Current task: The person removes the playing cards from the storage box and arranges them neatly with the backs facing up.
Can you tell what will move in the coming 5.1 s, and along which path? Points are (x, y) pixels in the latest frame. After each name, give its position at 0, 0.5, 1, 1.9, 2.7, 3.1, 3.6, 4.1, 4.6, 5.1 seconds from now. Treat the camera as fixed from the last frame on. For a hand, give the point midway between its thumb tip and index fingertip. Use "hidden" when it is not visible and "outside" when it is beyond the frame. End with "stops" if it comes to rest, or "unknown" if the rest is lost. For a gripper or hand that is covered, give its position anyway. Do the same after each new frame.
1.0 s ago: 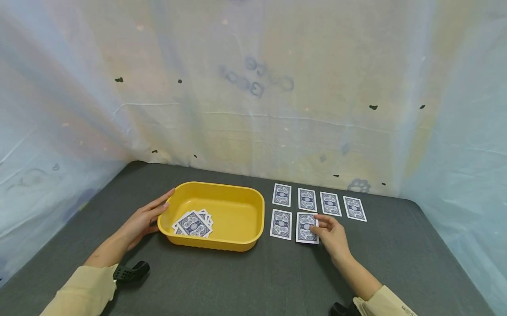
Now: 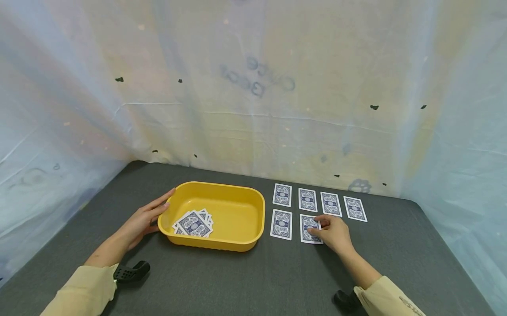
blue-backed playing card: (195, 225) (195, 225) (195, 225) (195, 225) (195, 225) (195, 225) (195, 225) (194, 223) (201, 220) (212, 221)
right hand: (310, 227) (305, 224) (294, 211) (253, 199) (224, 200) (209, 206) (198, 214) (191, 222) (199, 224) (211, 223)

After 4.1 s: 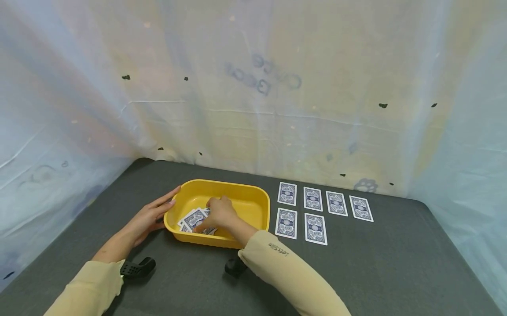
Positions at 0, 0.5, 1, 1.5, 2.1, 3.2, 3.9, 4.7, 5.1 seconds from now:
blue-backed playing card: (199, 221) (206, 218) (217, 219) (223, 215) (231, 211) (251, 208) (278, 204) (305, 204) (316, 211)
right hand: (197, 220) (204, 222) (216, 221) (227, 211) (235, 205) (257, 204) (284, 200) (311, 200) (322, 206)

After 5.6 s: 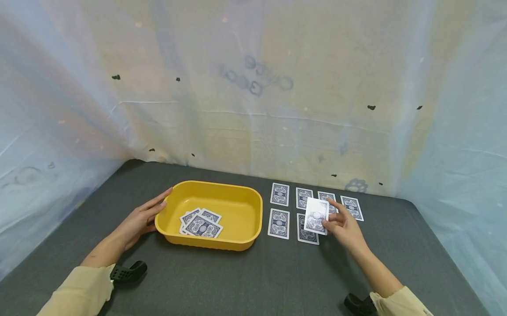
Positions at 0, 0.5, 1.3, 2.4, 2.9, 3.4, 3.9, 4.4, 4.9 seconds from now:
blue-backed playing card: (316, 216) (325, 224) (334, 229) (334, 233) stops
right hand: (323, 212) (331, 220) (337, 225) (337, 228) (338, 228) (329, 220) (302, 204) (277, 197) (251, 192)

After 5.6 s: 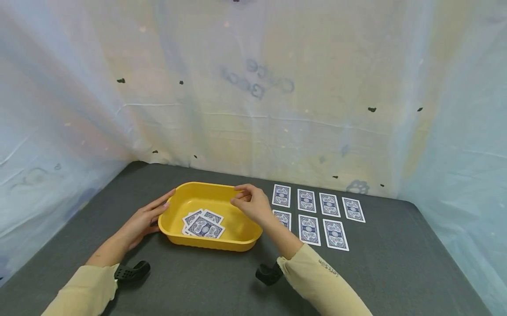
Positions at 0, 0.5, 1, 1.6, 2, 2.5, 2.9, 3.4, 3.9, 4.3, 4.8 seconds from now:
blue-backed playing card: (206, 228) (206, 228) (206, 228) (205, 228) (217, 221) (223, 217) (229, 213) (245, 207) (255, 210) (266, 214) (282, 217)
right hand: (229, 197) (216, 206) (205, 219) (205, 227) (216, 222) (225, 211) (232, 205) (249, 201) (259, 206) (270, 210) (285, 213)

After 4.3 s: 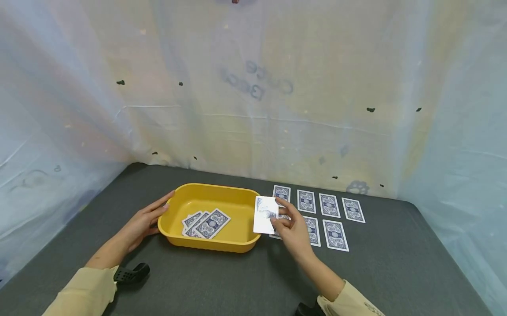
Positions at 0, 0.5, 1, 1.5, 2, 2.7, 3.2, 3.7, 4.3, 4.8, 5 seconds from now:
blue-backed playing card: (266, 215) (281, 218) (296, 223) (309, 230) (316, 231) (326, 232) (336, 231) (348, 233) (361, 236) stops
right hand: (270, 210) (284, 214) (298, 218) (312, 224) (318, 227) (330, 227) (340, 228) (353, 230) (367, 233) stops

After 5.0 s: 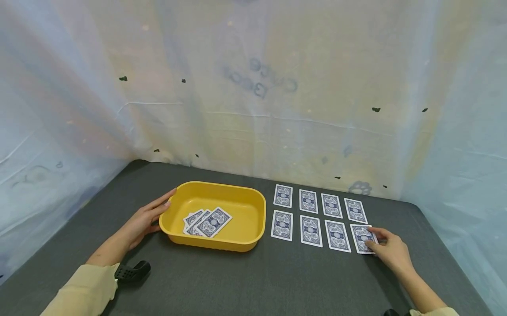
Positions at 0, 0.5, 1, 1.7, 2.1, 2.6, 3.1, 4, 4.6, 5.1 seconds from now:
right hand: (368, 237) (363, 239) (364, 240) (341, 219) (321, 210) (293, 199) (265, 194) (227, 198) (215, 210) (216, 215)

